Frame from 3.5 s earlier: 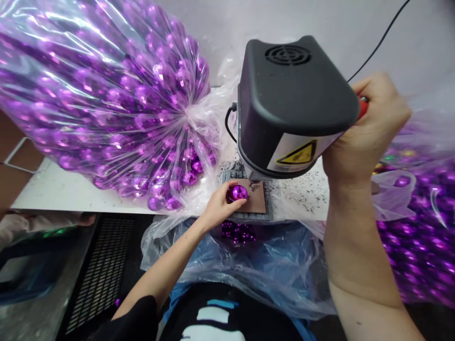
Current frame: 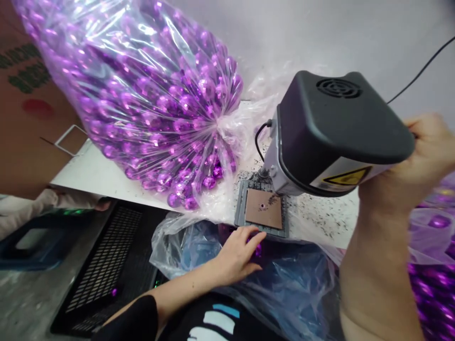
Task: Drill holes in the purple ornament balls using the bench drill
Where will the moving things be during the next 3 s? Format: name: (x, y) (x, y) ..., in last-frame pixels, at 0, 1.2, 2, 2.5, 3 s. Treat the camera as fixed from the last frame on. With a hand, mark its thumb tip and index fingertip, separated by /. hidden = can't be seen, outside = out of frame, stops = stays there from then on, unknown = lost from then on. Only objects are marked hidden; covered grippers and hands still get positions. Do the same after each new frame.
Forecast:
shiny purple ornament ball: hidden (249, 201) (266, 201) stops
drill feed lever with red knob: (412, 140) (408, 139) (410, 138) (416, 148) (379, 232)
left hand: (263, 265)/(268, 235) (251, 198)/(251, 196) (271, 207)/(269, 195) (274, 207)/(269, 197) (278, 210)/(274, 198)
right hand: (388, 118)/(376, 140) (380, 119)/(378, 138) (384, 116)/(378, 138) (396, 127)/(376, 141) (346, 211)/(349, 218)

